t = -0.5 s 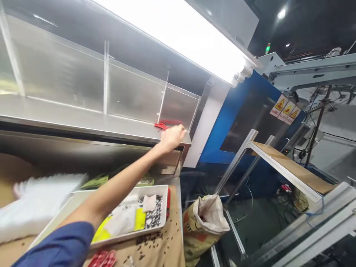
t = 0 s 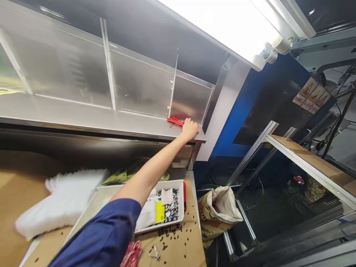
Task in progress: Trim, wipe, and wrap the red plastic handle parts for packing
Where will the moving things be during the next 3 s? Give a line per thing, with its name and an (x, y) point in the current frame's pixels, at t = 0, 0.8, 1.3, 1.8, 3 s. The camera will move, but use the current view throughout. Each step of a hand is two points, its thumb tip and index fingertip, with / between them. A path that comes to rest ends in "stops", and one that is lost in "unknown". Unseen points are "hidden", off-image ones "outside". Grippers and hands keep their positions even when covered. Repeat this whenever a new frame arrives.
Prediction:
red plastic handle part: (177, 122) outside hidden hidden hidden
left hand: (202, 130)/(197, 125) outside outside unknown

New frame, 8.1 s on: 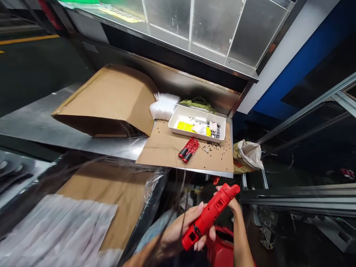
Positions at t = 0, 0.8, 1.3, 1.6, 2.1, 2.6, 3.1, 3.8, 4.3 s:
red plastic handle part: (210, 215) (249, 234) (253, 238) (258, 239) (256, 244) (254, 244) (269, 245) outside outside
left hand: (207, 200)/(219, 222) (244, 227)/(245, 259) (248, 218)/(270, 249) (245, 215)/(267, 232) (246, 231)/(262, 239) (245, 228)/(263, 253) (260, 226)/(275, 244) outside outside
right hand: (224, 184)/(222, 182) (283, 232)/(280, 213) (292, 228)/(285, 217) (294, 227)/(287, 213) (298, 243)/(289, 227) (298, 250)/(291, 232) outside outside outside

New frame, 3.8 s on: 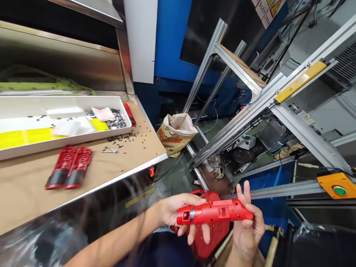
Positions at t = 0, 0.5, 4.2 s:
red plastic handle part: (215, 212) (230, 217) (305, 111)
left hand: (208, 202)/(218, 226) (221, 219)/(226, 198) unknown
right hand: (247, 222)/(244, 209) (261, 219)/(255, 198) (301, 113)/(306, 115)

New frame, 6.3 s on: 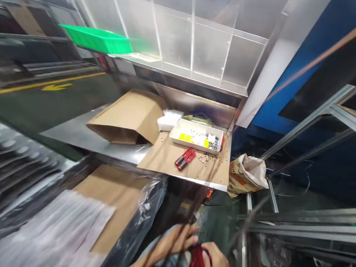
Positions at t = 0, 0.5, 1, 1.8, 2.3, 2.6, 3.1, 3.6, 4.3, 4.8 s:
red handle part with black grip: (183, 157) (182, 157) (172, 155) (181, 140) (185, 140) (186, 141) (185, 141) (184, 137) stops

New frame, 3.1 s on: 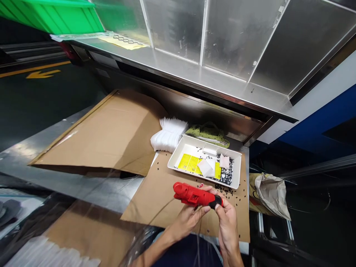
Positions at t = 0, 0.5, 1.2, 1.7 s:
red handle part with black grip: (197, 196) (195, 189) (198, 191) (199, 189)
left hand: (208, 206)/(213, 190) (205, 198)/(211, 183) (210, 202)/(217, 190) (210, 199)/(214, 183)
right hand: (215, 201)/(210, 194) (215, 201)/(210, 192) (217, 201)/(212, 192) (226, 196)/(218, 197)

